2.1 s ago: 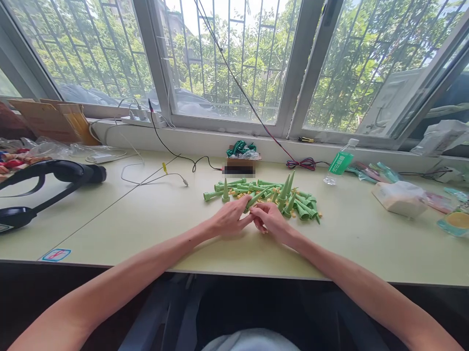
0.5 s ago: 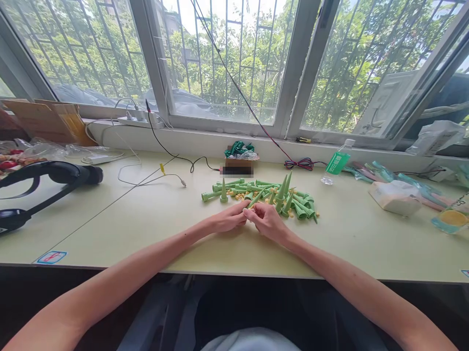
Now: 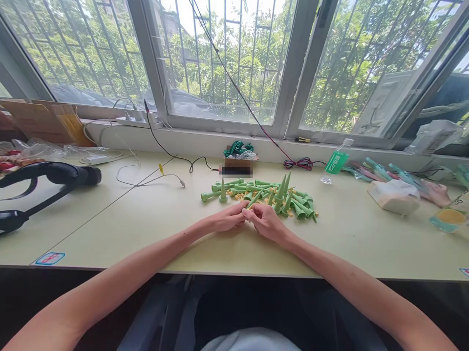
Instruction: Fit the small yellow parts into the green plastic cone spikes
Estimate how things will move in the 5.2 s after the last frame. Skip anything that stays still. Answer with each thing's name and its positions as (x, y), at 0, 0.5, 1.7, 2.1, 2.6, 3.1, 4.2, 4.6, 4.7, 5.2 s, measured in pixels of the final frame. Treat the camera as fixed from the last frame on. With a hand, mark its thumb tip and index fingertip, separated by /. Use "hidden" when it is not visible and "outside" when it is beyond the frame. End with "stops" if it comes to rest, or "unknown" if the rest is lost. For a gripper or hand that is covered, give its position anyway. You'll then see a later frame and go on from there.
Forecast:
green plastic cone spike: (254, 201) (253, 200) (250, 193) (246, 194) (245, 195) (242, 201) stops
left hand: (254, 211)/(245, 215) (253, 210)/(245, 215) (254, 207)/(252, 206) (254, 212)/(247, 206) (250, 207)/(254, 202) (246, 204)/(249, 201) (245, 207)/(245, 199) stops
right hand: (244, 210)/(258, 220) (245, 209)/(256, 220) (245, 208)/(253, 216) (247, 208)/(253, 216) (250, 207)/(254, 215) (247, 213)/(252, 217) (255, 213)/(254, 216) (255, 213)/(256, 212) stops

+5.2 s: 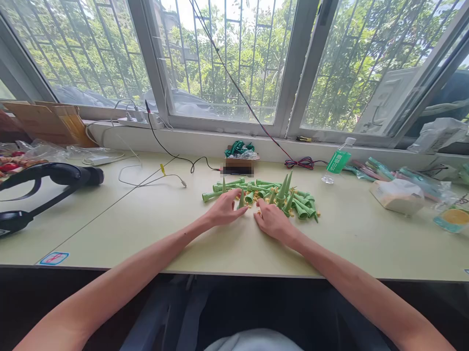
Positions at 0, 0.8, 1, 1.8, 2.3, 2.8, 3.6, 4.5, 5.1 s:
right hand: (257, 213)/(257, 210) (256, 209)/(255, 215) (255, 209)/(256, 216) (255, 203)/(255, 206) (255, 203)/(253, 205) (252, 208)/(250, 210) (250, 210)/(249, 212) (256, 203)/(256, 209) (257, 204)/(257, 210)

